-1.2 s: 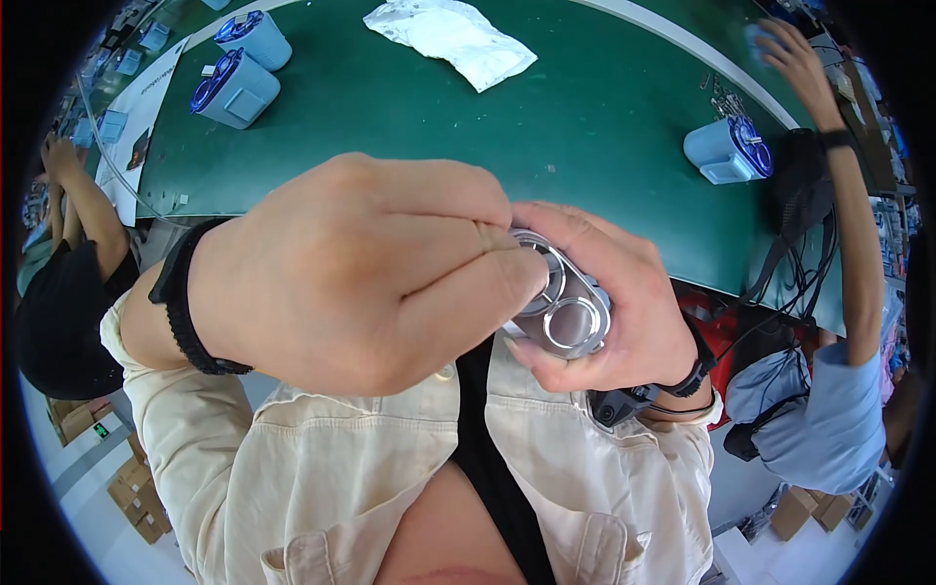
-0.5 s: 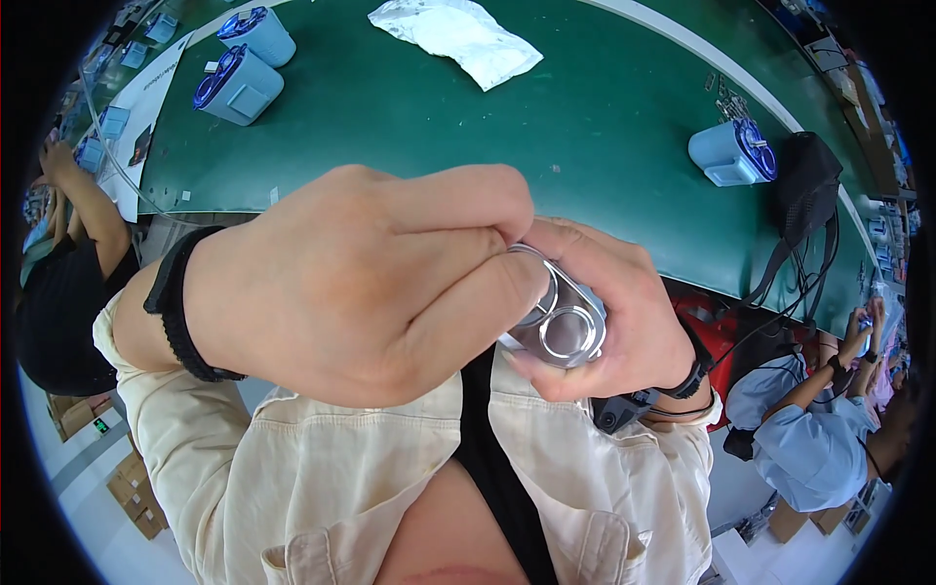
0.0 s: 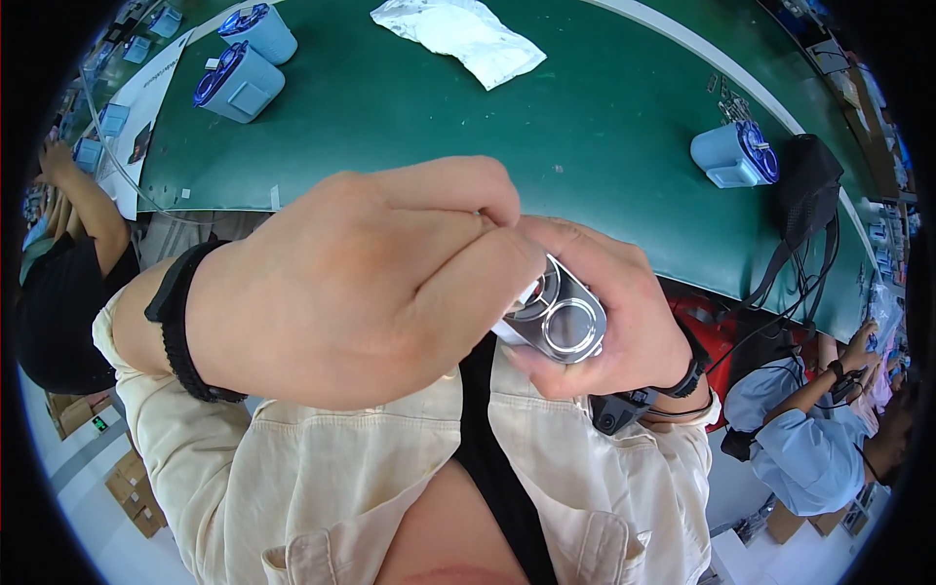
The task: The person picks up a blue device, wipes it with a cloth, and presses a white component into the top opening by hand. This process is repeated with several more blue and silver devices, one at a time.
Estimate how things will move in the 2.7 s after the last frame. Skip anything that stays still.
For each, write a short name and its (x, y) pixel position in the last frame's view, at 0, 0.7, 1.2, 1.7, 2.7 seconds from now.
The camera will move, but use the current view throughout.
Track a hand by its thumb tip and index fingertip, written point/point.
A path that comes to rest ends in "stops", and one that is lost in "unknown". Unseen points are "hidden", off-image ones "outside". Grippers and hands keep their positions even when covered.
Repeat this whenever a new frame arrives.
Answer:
white device with silver top: (553, 307) (539, 275) (529, 309) (512, 305) (513, 283)
small white square component: (524, 291) (539, 253) (528, 268) (519, 281) hidden
left hand: (472, 307)/(501, 257) (519, 376)/(552, 139) (512, 337)/(564, 189) (489, 352)/(549, 192) (476, 344)/(528, 199)
right hand: (525, 363)/(504, 237) (486, 374)/(534, 173) (530, 304)/(521, 220) (534, 289)/(502, 226) (534, 253)/(507, 215)

